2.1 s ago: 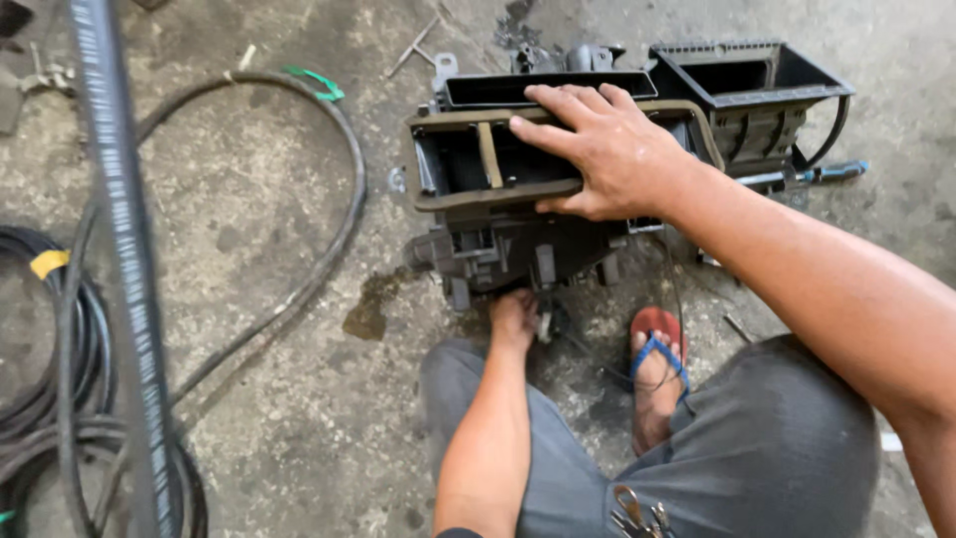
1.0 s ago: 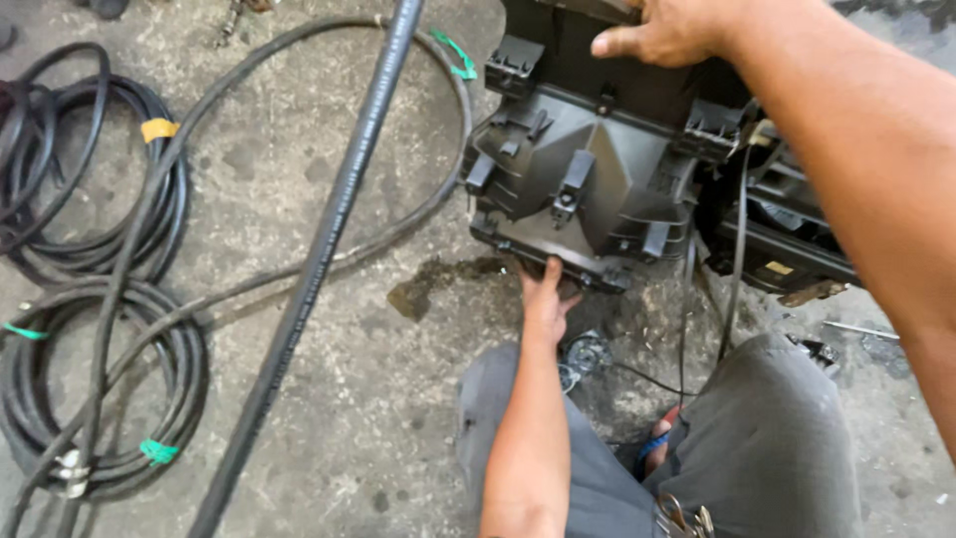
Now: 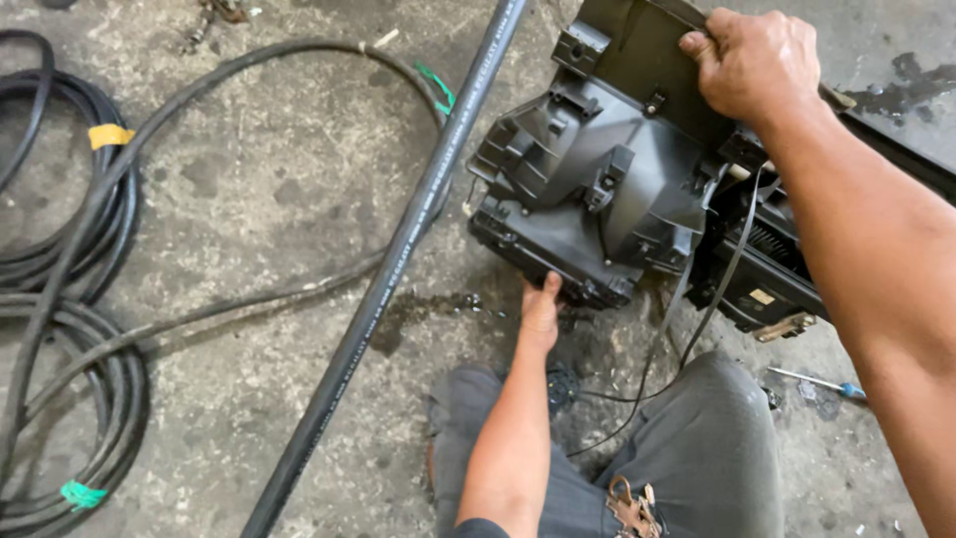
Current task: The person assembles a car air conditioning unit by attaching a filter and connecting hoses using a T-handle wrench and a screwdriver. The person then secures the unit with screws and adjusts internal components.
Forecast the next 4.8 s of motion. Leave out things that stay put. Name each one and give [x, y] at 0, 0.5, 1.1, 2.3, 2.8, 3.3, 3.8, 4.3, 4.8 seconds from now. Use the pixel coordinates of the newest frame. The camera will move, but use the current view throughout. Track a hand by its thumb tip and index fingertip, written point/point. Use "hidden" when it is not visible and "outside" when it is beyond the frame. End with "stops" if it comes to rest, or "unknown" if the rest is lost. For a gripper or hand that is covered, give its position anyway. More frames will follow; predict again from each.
black plastic car air conditioning unit: [672, 179] [668, 181] [668, 180] [658, 177] [666, 215] [856, 305] [839, 324] [851, 319] [852, 316]
left hand: [557, 266]/[543, 248] [554, 265]/[532, 247] [557, 261]/[538, 243] [540, 262]/[502, 245] [541, 266]/[527, 249] [694, 298]/[633, 286] [719, 278]/[643, 272] [738, 275]/[659, 271] [759, 279]/[667, 276]
right hand: [689, 41]/[716, 51] [684, 37]/[707, 46] [688, 20]/[714, 32] [821, 94]/[848, 64] [873, 189]/[887, 195] outside outside [899, 237]/outside [877, 249]/[917, 246]

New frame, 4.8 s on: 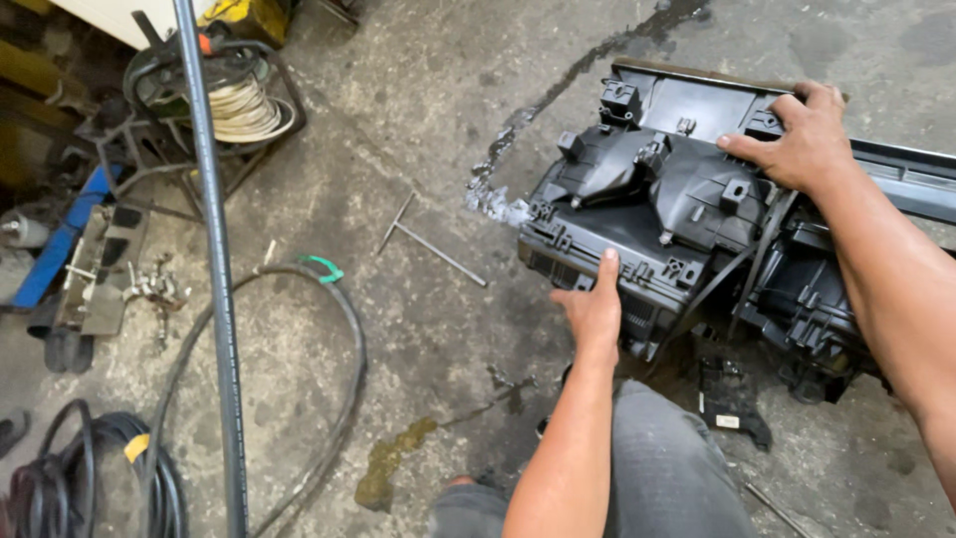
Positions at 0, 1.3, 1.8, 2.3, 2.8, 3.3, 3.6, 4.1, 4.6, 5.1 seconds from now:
black plastic car air conditioning unit: [739, 224] [752, 227] [736, 236] [744, 231] [730, 235] [722, 229] [720, 239] [722, 233] [731, 231] [735, 245]
left hand: [613, 255]/[557, 290] [569, 234]/[507, 218] [547, 261]/[505, 243] [545, 251]/[483, 272] [561, 262]/[509, 293] [587, 257]/[521, 289] [579, 262]/[519, 286] [557, 231]/[502, 264] [572, 243]/[501, 266] [565, 251]/[497, 265]
right hand: [719, 144]/[766, 109] [734, 152]/[755, 108] [718, 124]/[756, 101] [706, 131]/[748, 95] [701, 138]/[747, 98] [705, 130]/[748, 88] [705, 132]/[748, 95] [706, 128]/[750, 84] [704, 114]/[762, 62] [861, 259]/[892, 188]

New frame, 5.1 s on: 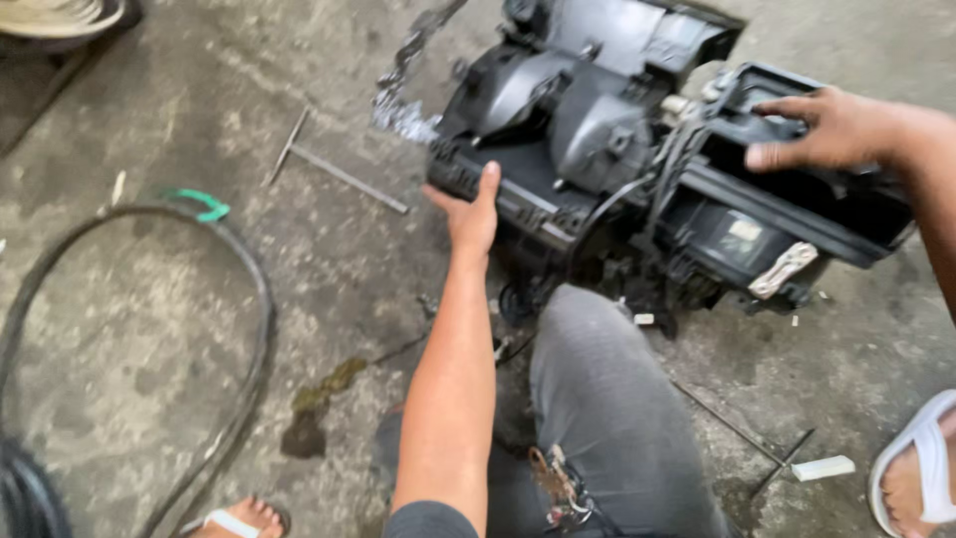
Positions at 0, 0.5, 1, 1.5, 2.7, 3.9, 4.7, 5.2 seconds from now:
black plastic car air conditioning unit: [650, 157] [647, 143] [650, 151] [647, 172] [559, 206] [438, 296] [368, 334] [375, 340]
left hand: [493, 169]/[419, 189] [588, 382]/[581, 348] [517, 240]/[486, 235] [557, 151]/[526, 110] [428, 231]/[423, 210] [424, 363]/[441, 356] [259, 291]/[187, 264] [288, 313]/[205, 282]
right hand: [750, 165]/[772, 103] [721, 160]/[753, 88] [726, 161]/[750, 104] [745, 171]/[759, 132] [522, 441]/[510, 411] [503, 507]/[530, 403] [438, 494]/[398, 461] [461, 233]/[459, 200]

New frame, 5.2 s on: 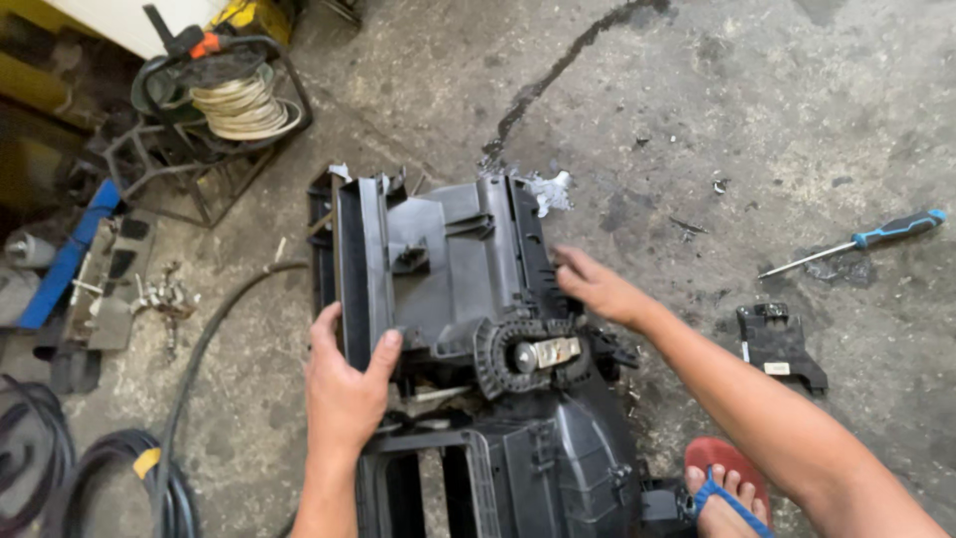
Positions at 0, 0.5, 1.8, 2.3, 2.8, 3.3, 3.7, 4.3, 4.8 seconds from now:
black plastic car air conditioning unit: [471, 374] [486, 383] [479, 406] [475, 398] [477, 394] [477, 391] [486, 394] [490, 380] [483, 396]
left hand: [393, 336]/[329, 305] [418, 307]/[345, 266] [404, 370]/[322, 340] [560, 465]/[527, 413] [566, 456]/[543, 426] [560, 463]/[541, 428] [556, 465]/[542, 433] [604, 432]/[573, 382] [402, 323]/[323, 259]
right hand: [557, 269]/[555, 241] [560, 321]/[561, 284] [562, 362]/[565, 311] [565, 398]/[570, 320] [568, 400]/[576, 323] [564, 402]/[577, 326] [563, 404]/[581, 328] [583, 412]/[589, 330] [569, 369]/[562, 317]

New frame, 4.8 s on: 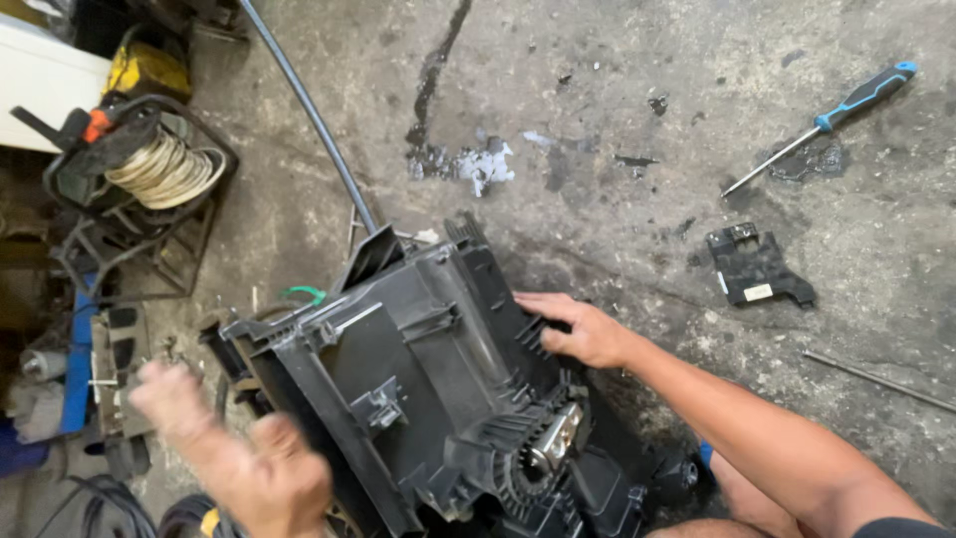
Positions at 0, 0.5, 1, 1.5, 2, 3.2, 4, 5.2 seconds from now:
black plastic car air conditioning unit: [456, 403] [457, 403] [447, 410] [440, 418] [440, 413] [419, 393] [444, 339] [478, 323]
left hand: [279, 410]/[181, 363] [364, 378]/[277, 336] [345, 358]/[264, 318] [340, 445]/[305, 415] [329, 429]/[303, 431] [271, 367]/[249, 375] [301, 263]/[273, 267] [326, 319]/[273, 309]
right hand: [535, 352]/[520, 295] [480, 224]/[451, 222] [470, 211]/[457, 226] [525, 309]/[517, 304] [513, 302]/[506, 296] [645, 265]/[647, 265] [640, 255]/[643, 217] [640, 472]/[620, 438]

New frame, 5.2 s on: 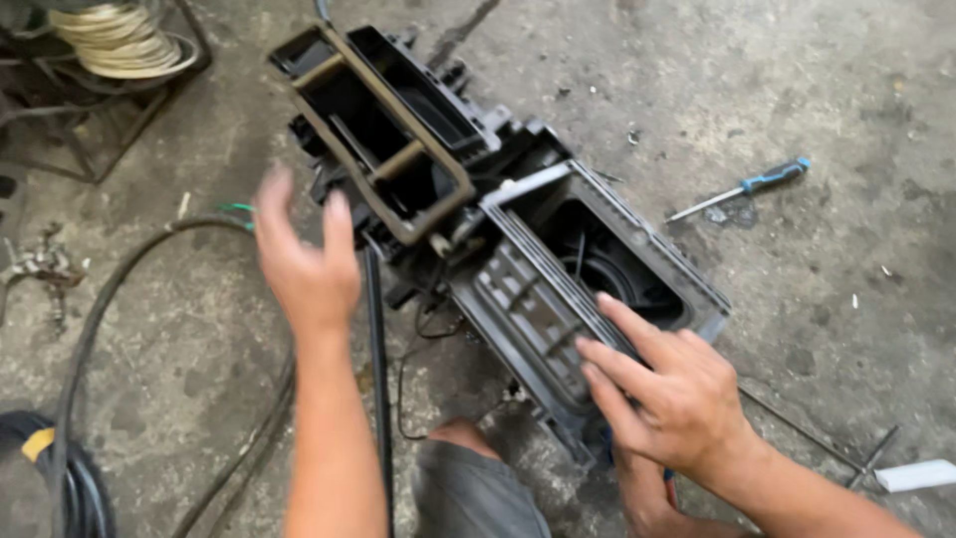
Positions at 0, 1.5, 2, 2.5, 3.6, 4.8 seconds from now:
black plastic car air conditioning unit: [493, 232] hidden [531, 93] [525, 76] [515, 161] [508, 167]
control cables with plastic dial ends: [418, 329] [474, 255] [522, 236] [610, 175] [701, 224] [647, 214]
left hand: [337, 209]/[288, 183] [519, 347]/[522, 352] [529, 340]/[541, 335] [667, 355]/[646, 320] [523, 323]/[497, 242] [527, 312]/[497, 242]

